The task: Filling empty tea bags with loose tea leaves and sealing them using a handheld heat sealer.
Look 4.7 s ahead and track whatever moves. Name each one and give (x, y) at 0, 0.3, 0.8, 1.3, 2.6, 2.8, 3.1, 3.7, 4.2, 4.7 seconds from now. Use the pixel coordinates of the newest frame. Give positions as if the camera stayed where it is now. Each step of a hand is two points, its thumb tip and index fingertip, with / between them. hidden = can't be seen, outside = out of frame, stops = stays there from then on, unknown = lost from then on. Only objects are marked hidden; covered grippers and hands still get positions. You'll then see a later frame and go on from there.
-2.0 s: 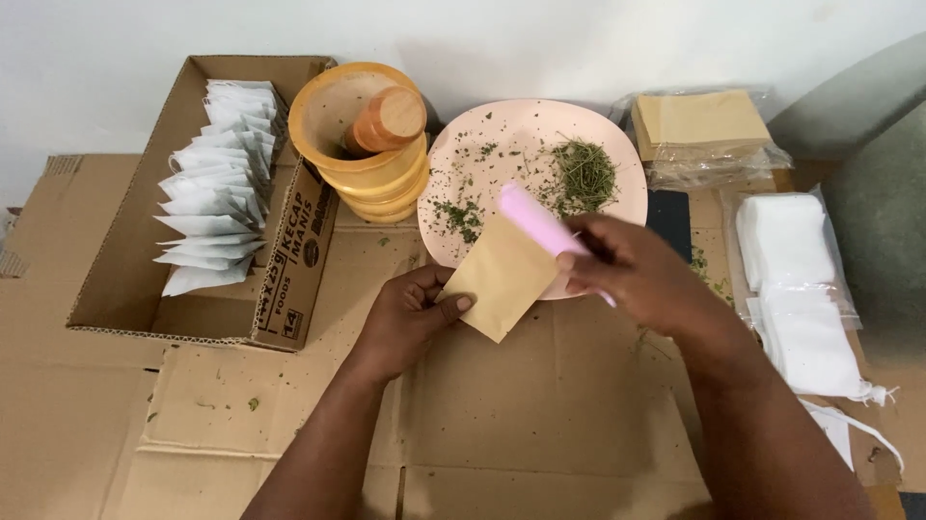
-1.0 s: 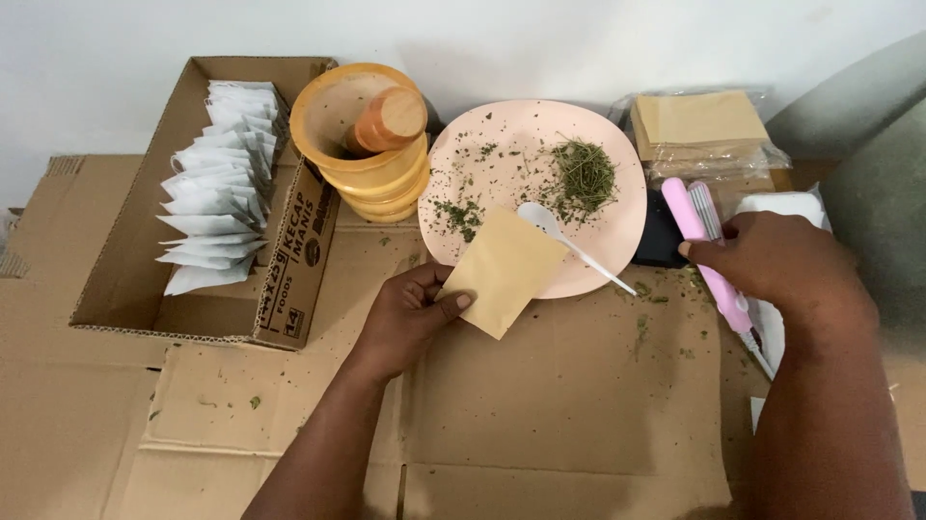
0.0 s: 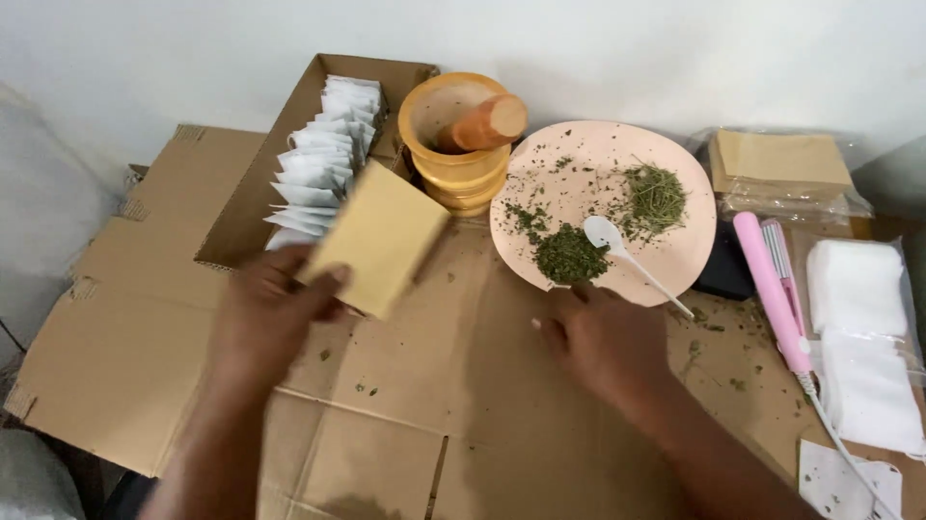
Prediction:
brown paper envelope: (376, 240) (293, 157) (362, 132) (387, 109) (406, 106) (408, 106) (410, 105) (408, 107) (397, 119) (397, 119)
left hand: (343, 277)/(342, 258) (272, 184)/(265, 180) (338, 147)/(332, 140) (367, 143)/(368, 146) (382, 157)/(400, 119) (382, 156)/(400, 118) (385, 157)/(402, 117) (381, 160)/(398, 116) (356, 154)/(360, 122) (267, 258)/(256, 256)
right hand: (548, 324)/(553, 302) (513, 338)/(526, 328) (506, 340)/(517, 328) (504, 334)/(503, 324) stops

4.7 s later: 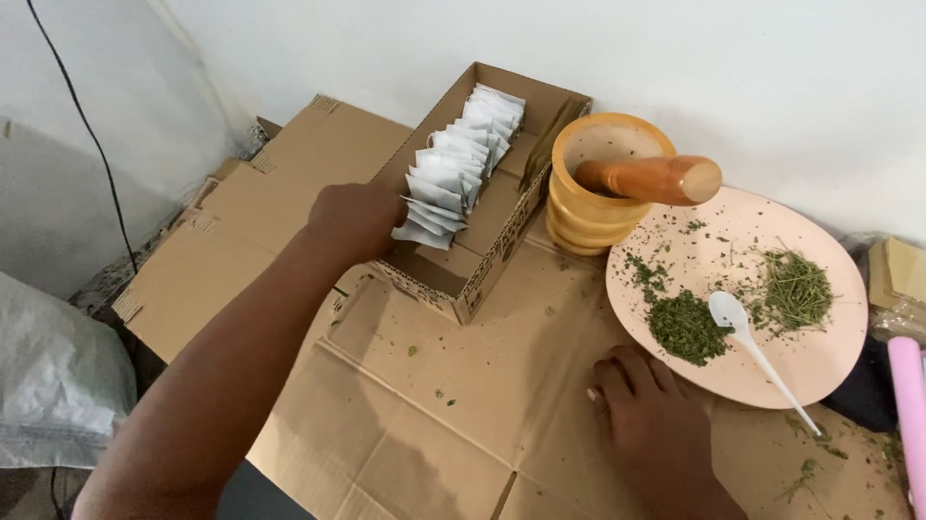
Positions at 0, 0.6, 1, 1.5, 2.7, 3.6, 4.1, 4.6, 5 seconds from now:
white tea bag: hidden (431, 217) (448, 220) (597, 323) (714, 315) (697, 319) stops
left hand: (385, 245)/(377, 240) (409, 225)/(380, 217) (428, 192)/(434, 199) (612, 291)/(631, 284) (697, 331)/(700, 317) (676, 316)/(688, 307) (688, 319)/(698, 310) (686, 319)/(692, 306) (688, 324)/(692, 304)
right hand: (597, 389)/(601, 376) (600, 391)/(601, 379) (594, 393)/(600, 380) (613, 396)/(619, 385) (737, 340)/(729, 332) (742, 335)/(748, 328) (711, 344)/(720, 330) (719, 344)/(730, 335) (714, 345)/(715, 334)

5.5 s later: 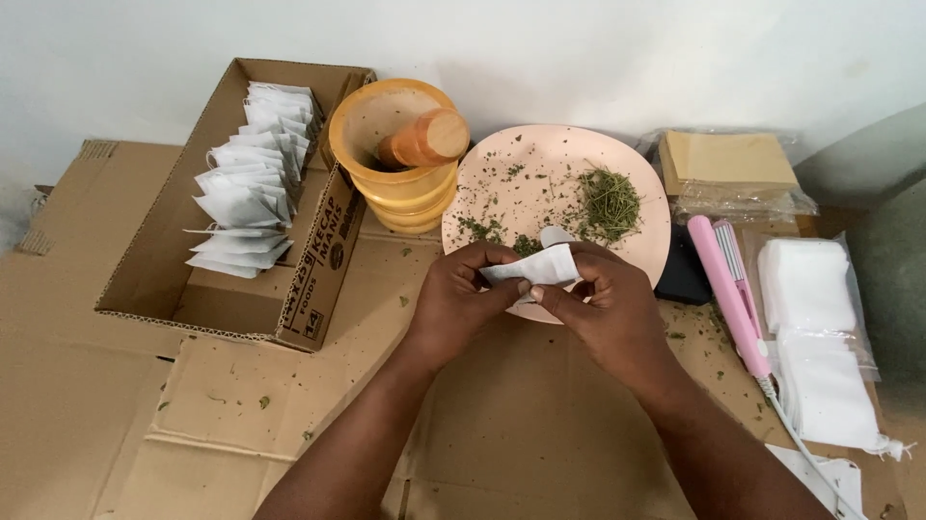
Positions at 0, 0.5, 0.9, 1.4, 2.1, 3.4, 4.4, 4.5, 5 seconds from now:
right hand: (532, 283)/(536, 263) (531, 290)/(532, 269) (534, 290)/(535, 260) (538, 285)/(542, 267) (559, 266)/(562, 261) (551, 277)/(542, 270) (559, 275)/(552, 267) (553, 274)/(549, 271) (550, 275)/(544, 269)

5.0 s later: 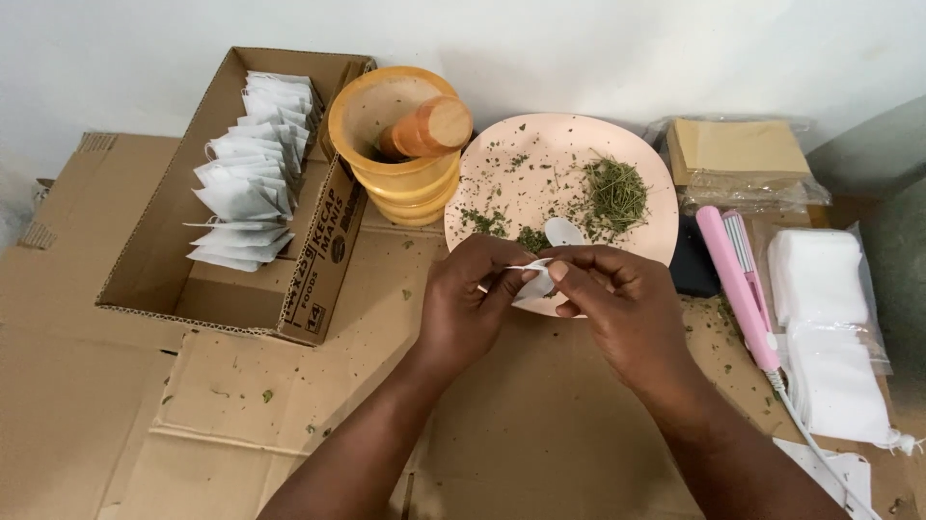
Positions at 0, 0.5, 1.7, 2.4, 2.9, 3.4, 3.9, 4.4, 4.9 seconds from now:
white tea bag: (532, 279) (535, 275) (512, 263) (519, 270) (543, 258) (549, 260) (541, 245) (524, 231) (523, 230)
left hand: (531, 259)/(530, 254) (534, 265)/(532, 251) (512, 250)/(502, 229) (516, 252)/(509, 230) (535, 268)/(532, 243) (535, 277)/(533, 251) (512, 254)/(509, 227) (497, 246)/(492, 216) (496, 248)/(491, 216)
right hand: (555, 267)/(549, 261) (562, 267)/(559, 259) (638, 198)/(641, 195) (552, 268)/(552, 231) (582, 249)/(583, 235) (584, 242)/(589, 226) (623, 225)/(618, 210) (735, 260)/(762, 291) (723, 297)/(749, 275)

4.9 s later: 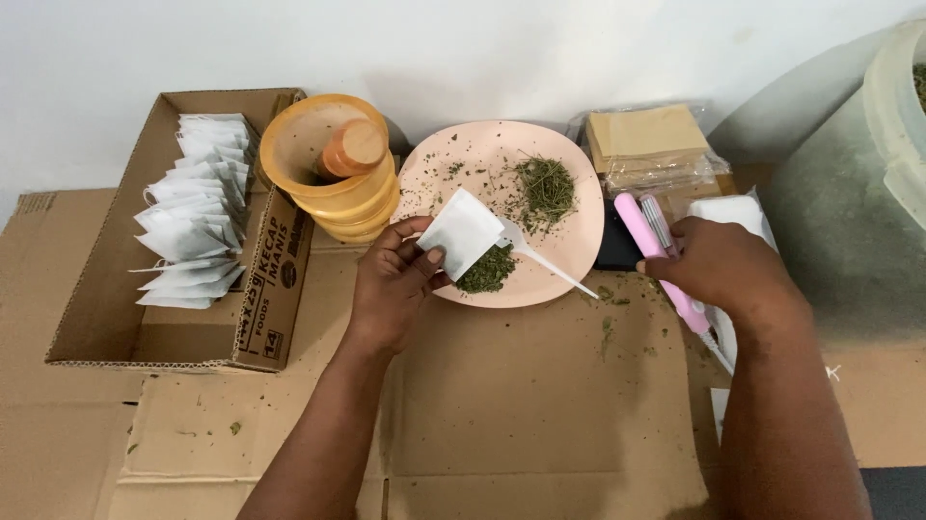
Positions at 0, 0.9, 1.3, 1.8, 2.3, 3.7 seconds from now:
pink handheld heat sealer: (661, 261) (523, 235) (504, 240) stops
left hand: (438, 252)/(431, 224) (446, 255)/(440, 227) (445, 254)/(439, 226) (448, 256)/(442, 228) (450, 258)/(444, 231) (444, 255)/(447, 237)
right hand: (645, 268)/(669, 246) (521, 259)/(537, 216) (516, 270)/(523, 227) (511, 265)/(519, 228) (513, 264)/(519, 229) (520, 258)/(524, 230)

